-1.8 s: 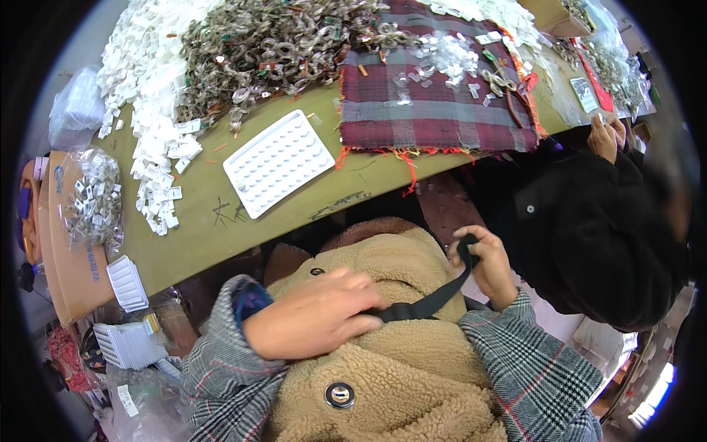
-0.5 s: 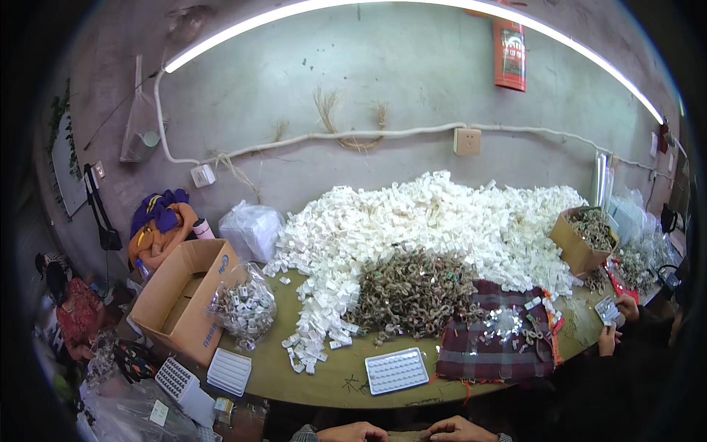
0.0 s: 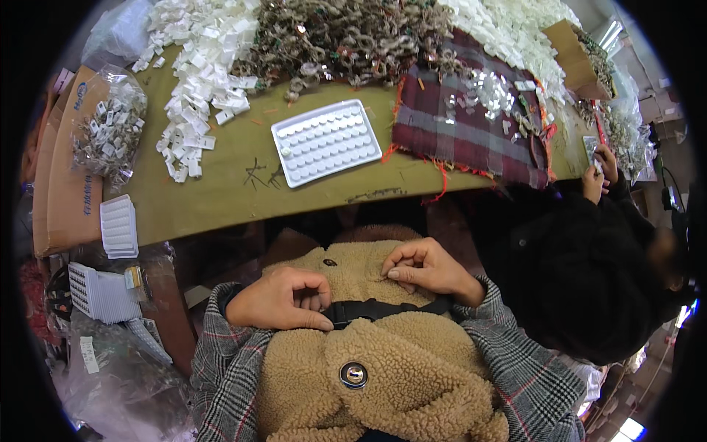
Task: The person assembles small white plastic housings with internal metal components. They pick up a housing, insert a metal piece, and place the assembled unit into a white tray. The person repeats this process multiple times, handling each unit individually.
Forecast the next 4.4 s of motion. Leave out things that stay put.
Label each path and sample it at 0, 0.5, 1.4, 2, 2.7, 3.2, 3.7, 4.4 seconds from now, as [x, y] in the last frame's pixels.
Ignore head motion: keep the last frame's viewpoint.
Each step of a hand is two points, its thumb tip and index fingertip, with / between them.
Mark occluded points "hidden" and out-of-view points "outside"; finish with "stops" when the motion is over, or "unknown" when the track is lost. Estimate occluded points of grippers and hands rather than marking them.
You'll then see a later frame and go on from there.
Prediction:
left hand: [331, 328]/[319, 309] [260, 227]/[255, 228] [196, 165]/[187, 161] [346, 335]/[364, 313] [341, 367]/[352, 337] [332, 369]/[349, 339] [287, 284]/[288, 267] [238, 177]/[238, 167]
right hand: [389, 275]/[384, 274] [424, 234]/[414, 227] [355, 275]/[351, 264] [449, 336]/[437, 324] [498, 311]/[491, 316] [514, 290]/[520, 287] [471, 302]/[461, 297] [344, 177]/[340, 168]

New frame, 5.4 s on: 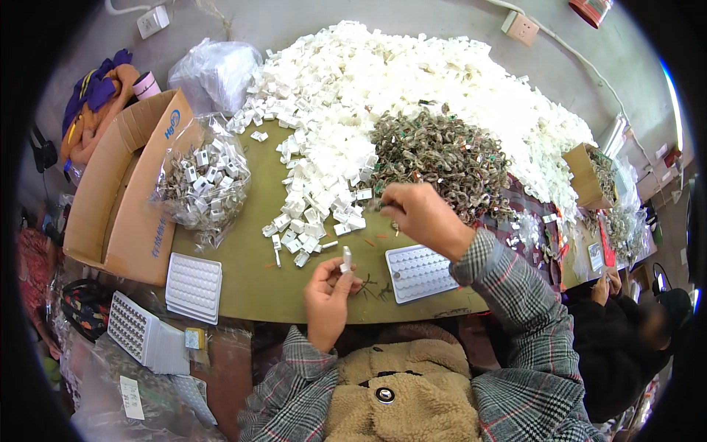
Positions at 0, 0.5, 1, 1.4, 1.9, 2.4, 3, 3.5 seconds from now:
small white plastic housing: [347, 260] [392, 275] [394, 249] [385, 245] [360, 237] [417, 306] stops
coiled LED wire with circuit board: [376, 206] [409, 273] [426, 260] [415, 250] [426, 248] [429, 296] [439, 307] [421, 306]
coiled LED wire bundle: hidden [395, 260] [396, 260] [386, 251] [362, 250] [333, 249] stops
left hand: [349, 272]/[347, 261] [386, 283]/[398, 277] [390, 265]/[396, 257] [387, 255]/[388, 244] [363, 247]/[358, 229] [419, 314]/[420, 301] [420, 312]/[421, 301] [409, 306]/[414, 295]
right hand: [384, 210]/[386, 201] [423, 288]/[417, 278] [436, 274]/[437, 263] [425, 258]/[415, 248] [435, 258]/[430, 246] [432, 308]/[432, 294] [448, 312]/[442, 291] [430, 318]/[429, 303]

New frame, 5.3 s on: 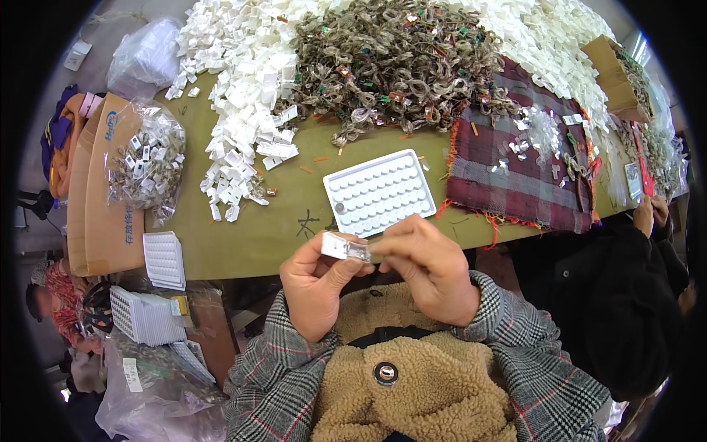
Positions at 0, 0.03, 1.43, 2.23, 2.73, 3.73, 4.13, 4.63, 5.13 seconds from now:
empty white plastic tray: [379, 194] [379, 194] [379, 194] [379, 194] [379, 194] [388, 185] [314, 243] [144, 246] [150, 245]
small white plastic housing: [345, 248] [343, 250] [363, 256] [327, 223] [315, 236] [346, 217] [351, 244] [357, 275] [362, 302]
coiled LED wire with circuit board: [360, 252] [359, 252] [369, 268] [331, 237] [340, 246] [375, 240] hidden hidden hidden
left hand: [361, 260]/[357, 244] [361, 261]/[356, 244] [358, 263]/[368, 251] [324, 239]/[339, 227] [322, 244]/[328, 228] [351, 233]/[362, 218] [368, 261]/[371, 239] [351, 288]/[354, 270] [354, 314]/[367, 306]
right hand: [389, 259]/[375, 245] [391, 258]/[379, 246] [381, 265]/[377, 257] [343, 241]/[335, 230] [427, 207]/[424, 179] [418, 213]/[405, 192] [365, 267]/[331, 244] [179, 288]/[160, 267] [413, 239]/[417, 233]

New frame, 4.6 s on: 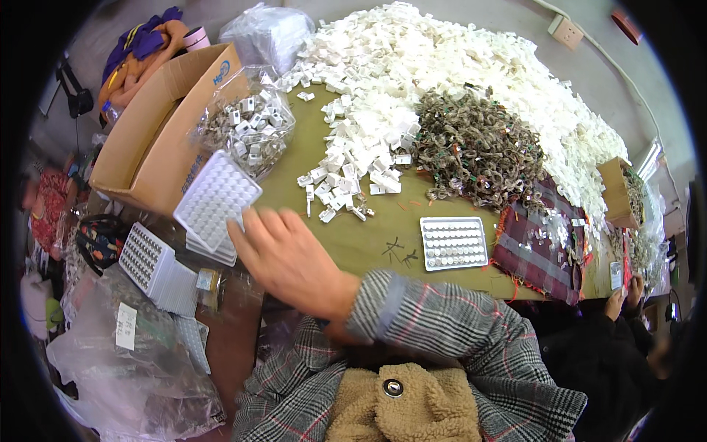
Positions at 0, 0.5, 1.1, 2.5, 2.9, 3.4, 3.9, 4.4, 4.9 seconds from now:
white tray of button batteries: [453, 243] [453, 243] [471, 236] [447, 243] stops
small white plastic housing: [418, 299] [413, 323] [416, 273] [439, 283] [438, 278] [429, 281] [437, 275] [431, 277] [433, 293]
coiled LED wire with circuit board: hidden hidden [433, 294] [441, 292] [442, 297] [444, 303] [439, 290] hidden hidden
left hand: [395, 315]/[400, 301] [406, 332]/[413, 329] [423, 280]/[428, 274] [433, 293]/[439, 282] [431, 293]/[437, 280] [429, 288]/[435, 284] [431, 283]/[441, 276] [423, 289]/[432, 283] [433, 303]/[438, 297]
right hand: [258, 257]/[248, 227] [467, 280]/[472, 275] [478, 269]/[479, 258] [451, 289]/[455, 280] [444, 301]/[447, 280] [477, 261]/[474, 248] [457, 286]/[461, 279] [436, 300]/[438, 282] [446, 289]/[441, 287]

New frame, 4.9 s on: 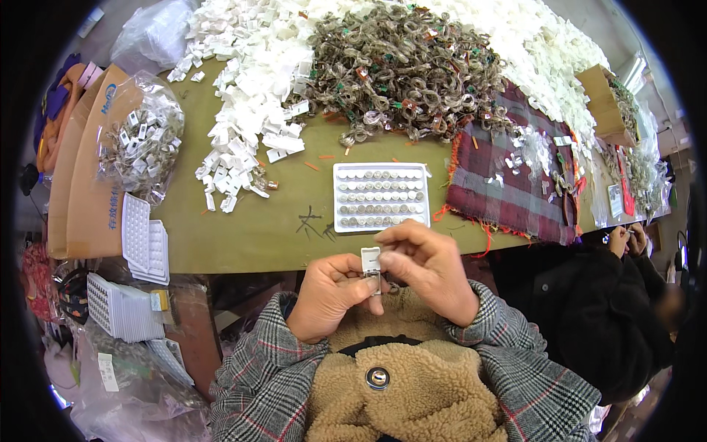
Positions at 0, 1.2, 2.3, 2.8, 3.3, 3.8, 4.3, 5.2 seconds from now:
small white plastic housing: [371, 266] [388, 278] [383, 288] [381, 273] [373, 272] [370, 272] [368, 270] [382, 268]
coiled LED wire with circuit board: hidden [406, 278] [401, 287] [397, 270] [393, 270] [389, 270] [387, 271] [371, 246]
red thread snips: [580, 188] [580, 188] [580, 188] [580, 188] [580, 188] [580, 188] [580, 188] [594, 214]
left hand: [374, 279]/[382, 267] [381, 274]/[385, 266] [381, 285]/[387, 275] [371, 272]/[384, 259] [357, 269]/[375, 257] [358, 270]/[373, 257] [358, 263]/[366, 251] [374, 274]/[383, 251]
right hand: [384, 260]/[380, 258] [503, 197]/[505, 194] [502, 167]/[504, 163] [470, 215]/[473, 213] [387, 273]/[387, 263] [505, 201]/[507, 203] [563, 205]/[562, 202] [581, 217]/[588, 204]

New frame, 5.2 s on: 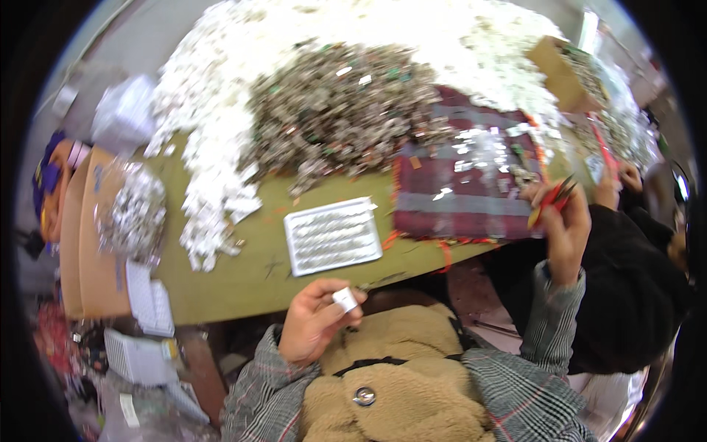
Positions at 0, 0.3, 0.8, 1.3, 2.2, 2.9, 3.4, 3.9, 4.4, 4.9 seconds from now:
small white plastic housing: [345, 299] [312, 296] [306, 292] [319, 301] [339, 310] [342, 313] [344, 318] [342, 308] stops
coiled LED wire with circuit board: [330, 282] [321, 274] [315, 270] [318, 271] [356, 299] [358, 302] [359, 308] [357, 308] stops
red thread snips: [552, 200] [329, 322] [339, 319] [361, 320] [508, 211] [526, 204] [539, 200] stops
left hand: [337, 306]/[344, 283] [310, 303]/[310, 274] [308, 300]/[306, 272] [323, 307]/[324, 284] [337, 313]/[344, 296] [341, 318]/[347, 303] [342, 323]/[349, 305] [334, 309]/[346, 291] [333, 309]/[343, 301] [329, 309]/[341, 296]
right hand: [542, 206]/[547, 190] [335, 316]/[320, 331] [342, 295]/[327, 326] [356, 299]/[342, 328] [506, 221]/[514, 204] [520, 184]/[527, 176] [443, 229]/[441, 221] [366, 304]/[339, 289] [364, 316]/[330, 296] [383, 265]/[379, 260]

